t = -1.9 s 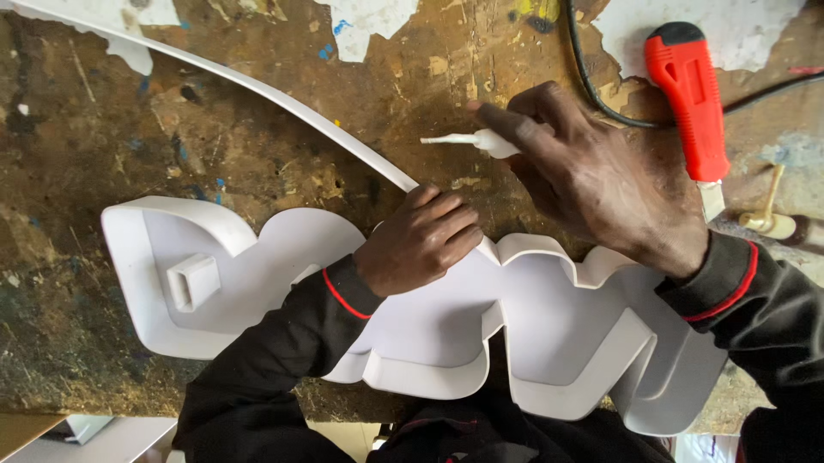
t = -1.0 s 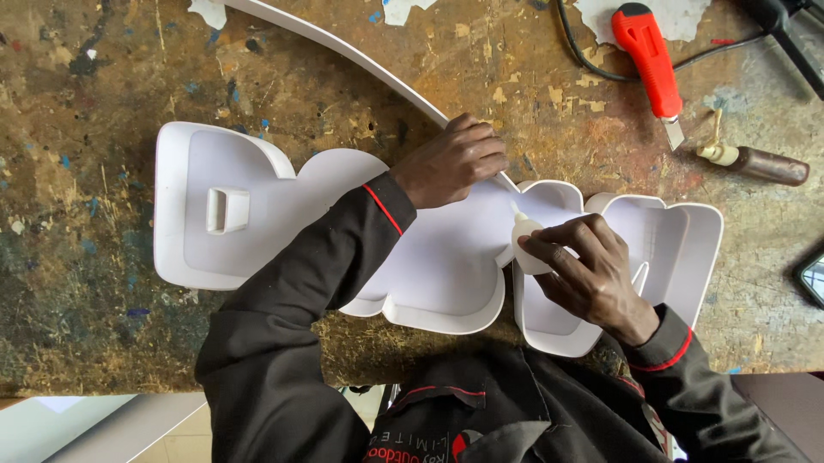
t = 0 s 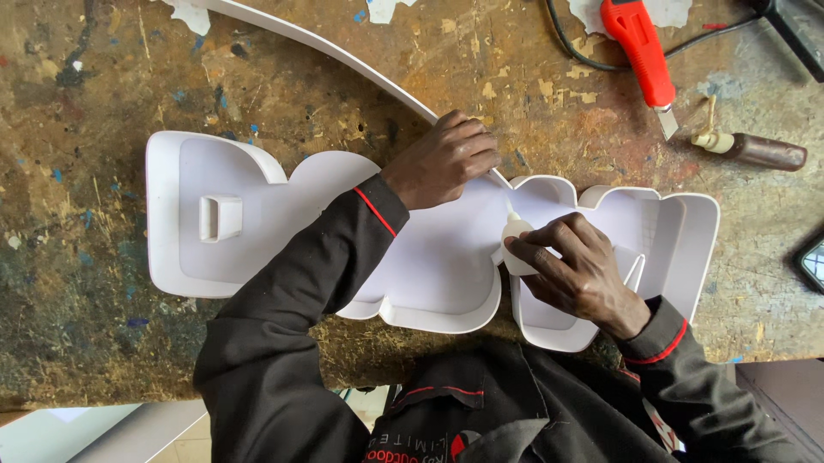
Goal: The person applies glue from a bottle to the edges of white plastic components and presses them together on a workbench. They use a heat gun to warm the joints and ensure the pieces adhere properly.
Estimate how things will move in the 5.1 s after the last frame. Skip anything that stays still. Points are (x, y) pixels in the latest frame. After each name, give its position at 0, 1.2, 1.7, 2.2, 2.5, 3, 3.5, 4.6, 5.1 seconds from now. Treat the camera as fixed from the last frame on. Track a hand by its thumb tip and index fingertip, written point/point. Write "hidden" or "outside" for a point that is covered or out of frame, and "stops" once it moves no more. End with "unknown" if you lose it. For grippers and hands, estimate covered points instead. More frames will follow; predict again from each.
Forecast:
small white glue bottle: (519, 246) (539, 87) stops
long white plastic strip: (350, 60) (316, 27) (343, 29) (347, 54) (355, 62) (363, 68) (363, 69) (359, 66) (356, 84)
white plastic 3D letter sign: (434, 255) (439, 251) (457, 227) (473, 212) (479, 205) (482, 201) (484, 201) (486, 190) (489, 187)
left hand: (484, 157)/(484, 170) (473, 154)/(491, 165) (493, 144)/(496, 145) (496, 142)/(482, 164) (500, 143)/(486, 167) (501, 145)/(487, 170) (509, 145)/(492, 168) (465, 140)/(471, 148) (493, 139)/(479, 164)
right hand: (523, 247)/(511, 245) (540, 104)/(543, 61) (517, 179)/(540, 168) (510, 190)/(541, 179) (511, 180)/(540, 177) (516, 168)/(541, 171) (517, 175)/(540, 172) (511, 172)/(540, 166) (509, 171)/(541, 170)

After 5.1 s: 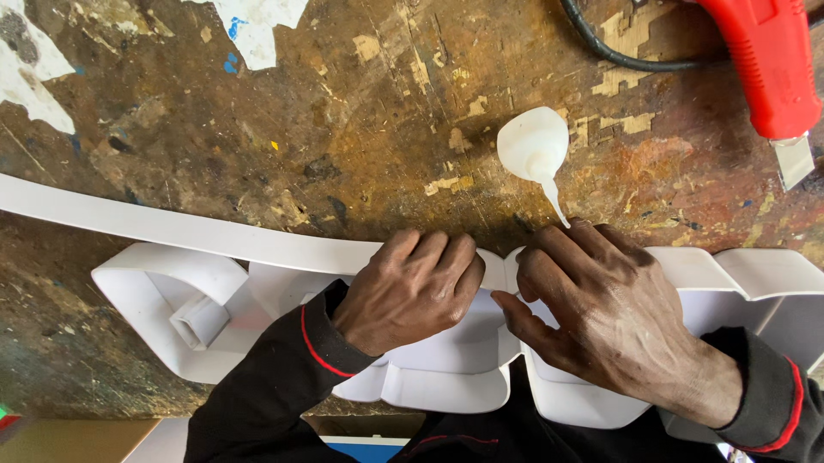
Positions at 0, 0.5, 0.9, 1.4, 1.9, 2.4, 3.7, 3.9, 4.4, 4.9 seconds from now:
small white glue bottle: (533, 144) (533, 144) (533, 144) (533, 144) (533, 144) (533, 144) (608, 338) (577, 405) (500, 349) (493, 345)
long white plastic strip: (245, 243) (243, 245) (241, 245) (237, 246) (225, 251) (185, 273) (137, 293) (137, 281) (148, 271) (148, 273)
white plastic 3D letter sign: (461, 338) (461, 340) (459, 339) (460, 341) (461, 345) (453, 356) (443, 355) (445, 339) (445, 325) (443, 322)
left hand: (463, 254)/(452, 277) (456, 249)/(448, 282) (464, 244)/(454, 276) (461, 249)/(456, 280) (461, 247)/(453, 275) (447, 257)/(459, 264) (460, 265)/(459, 265) (441, 250)/(462, 243) (453, 239)/(463, 234) (453, 239)/(463, 230)
right hand: (494, 294)/(541, 291) (492, 292)/(541, 291) (492, 290)/(540, 289) (490, 288)/(539, 291) (490, 287)/(540, 292) (515, 293)/(528, 265) (595, 381)/(634, 353) (558, 432)/(575, 421) (519, 368)/(501, 387) (508, 369)/(501, 375)

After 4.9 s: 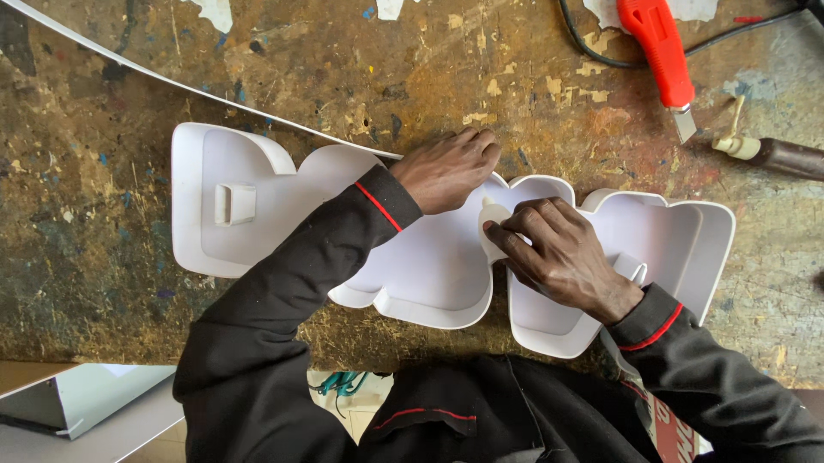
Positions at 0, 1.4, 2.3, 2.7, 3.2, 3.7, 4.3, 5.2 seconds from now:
small white glue bottle: (494, 229) (503, 231) (557, 138) (519, 104) stops
brown spray bottle with cream nozzle: (779, 157) (779, 157) (779, 157) (779, 157) (776, 141) (525, 189) (511, 180) (569, 152)
long white plastic strip: (251, 111) (245, 110) (220, 104) (220, 106) (225, 114) (225, 125) (233, 120) (252, 129)
left hand: (473, 167)/(482, 163) (472, 167)/(484, 164) (481, 167)/(484, 163) (500, 188)/(490, 166) (510, 178)/(492, 177) (509, 166)/(499, 173) (505, 161)/(502, 166) (510, 164)/(479, 173)
right hand: (504, 243)/(501, 236) (504, 245)/(505, 230) (539, 158)/(545, 119) (559, 135)/(562, 80) (740, 168)/(783, 128) (495, 250)/(550, 233) (485, 226)/(535, 215) (482, 217)/(530, 212)

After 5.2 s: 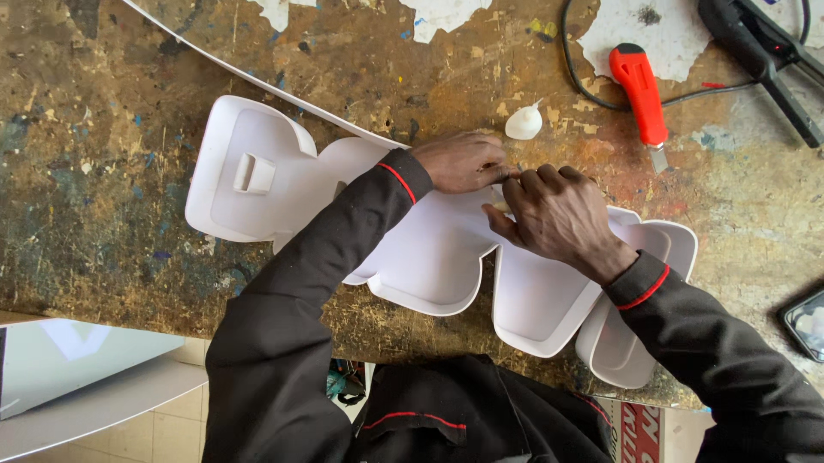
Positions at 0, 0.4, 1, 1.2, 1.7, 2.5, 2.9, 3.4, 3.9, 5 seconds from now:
brown spray bottle with cream nozzle: (565, 164) (588, 156) (614, 160) stops
long white plastic strip: (296, 102) (306, 106) (310, 100) (312, 93) (310, 85) (331, 95) (330, 97) (325, 92) (322, 93) (307, 96)
white plastic 3D letter sign: (440, 242) (441, 239) (441, 235) (444, 230) (440, 215) (441, 185) (440, 187) (434, 182) (434, 182) (429, 209)
left hand: (513, 169)/(485, 175) (517, 175)/(498, 180) (506, 148)/(488, 168) (493, 137)/(510, 130) (438, 170)/(453, 161) (456, 149)/(453, 156) (457, 150)/(454, 158) (419, 145)/(424, 146) (439, 148)/(437, 154) (441, 154)/(444, 153)
right hand: (484, 205)/(526, 206) (570, 155)/(604, 160) (510, 178)/(514, 176) (496, 175)/(506, 175) (499, 180)/(497, 160) (498, 168)/(482, 143) (497, 167)/(481, 151) (494, 166)/(471, 143) (492, 161)/(471, 140) (542, 135)/(569, 108)

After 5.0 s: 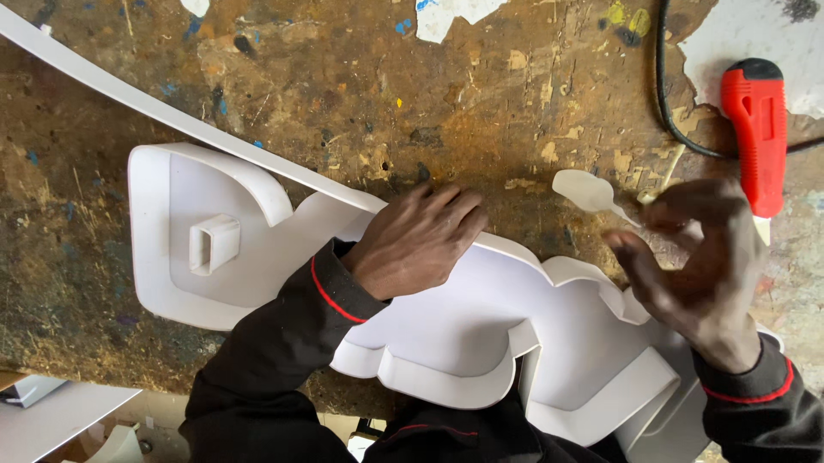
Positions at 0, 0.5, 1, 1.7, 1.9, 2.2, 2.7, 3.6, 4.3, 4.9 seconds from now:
small white glue bottle: (585, 192) (584, 224) (570, 335) (497, 309) (494, 309) (489, 306) (501, 315) (598, 317) (557, 186) (550, 160)
long white plastic strip: (264, 158) (221, 147) (223, 155) (232, 159) (234, 159) (230, 158) (231, 158) (217, 157) (193, 152) (226, 168)
white plastic 3D letter sign: (451, 311) (441, 315) (444, 320) (439, 325) (439, 326) (441, 322) (442, 325) (439, 318) (449, 318) (451, 330)
left hand: (462, 227)/(467, 224) (450, 235)/(456, 231) (480, 244)/(454, 234) (482, 238)/(444, 237) (483, 235)/(445, 234) (484, 235)/(445, 236) (485, 235)/(447, 236) (479, 240)/(449, 231) (469, 239)/(455, 237) (470, 240)/(435, 244)
right hand: (616, 237)/(665, 210) (572, 243)/(565, 188) (584, 359)/(566, 335) (509, 326)/(501, 319) (504, 325)/(498, 321) (502, 329)/(494, 321) (498, 339)/(500, 325) (574, 325)/(609, 313) (555, 209)/(540, 194) (533, 323)/(547, 272)

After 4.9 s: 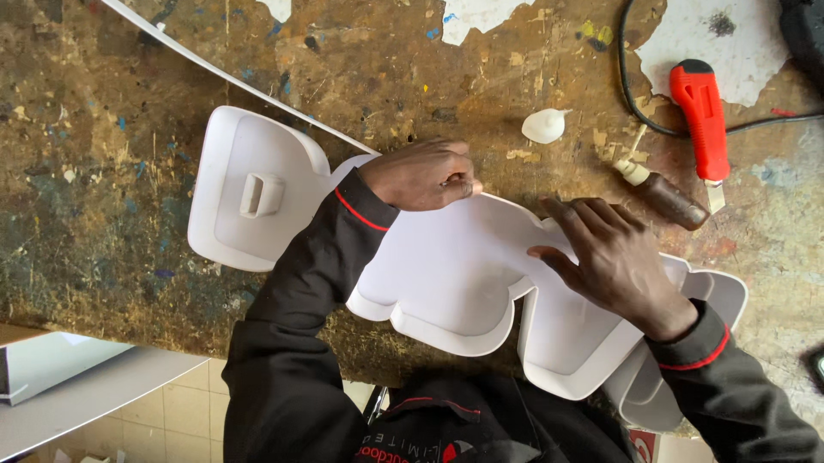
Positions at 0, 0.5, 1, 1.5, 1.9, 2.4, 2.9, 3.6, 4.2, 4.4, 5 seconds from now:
long white plastic strip: (294, 112) (304, 126) (315, 115) (353, 128) (362, 130) (363, 129) (369, 130) (370, 130) (368, 124) (371, 124) (351, 131)
white plastic 3D letter sign: (460, 264) (522, 279) (526, 277) (528, 251) (529, 242) (532, 243) (532, 239) (533, 242) (535, 240) (536, 239) (527, 251)
left hand: (478, 189)/(449, 196) (528, 193)/(496, 199) (546, 198)/(513, 206) (508, 236)/(509, 205) (511, 199)/(512, 205) (514, 194)/(518, 196) (517, 208)/(514, 196) (505, 200)/(526, 193) (511, 196)/(524, 195) (514, 195)/(525, 194) (510, 227)/(509, 195)
right hand: (529, 250)/(540, 203) (639, 238)/(624, 228) (556, 209)/(548, 209) (557, 206)/(543, 184) (556, 206)/(546, 178) (558, 204)/(544, 184) (565, 208)/(552, 172) (564, 206)/(550, 176) (564, 206)/(550, 159) (565, 202)/(547, 161) (564, 212)/(550, 178)

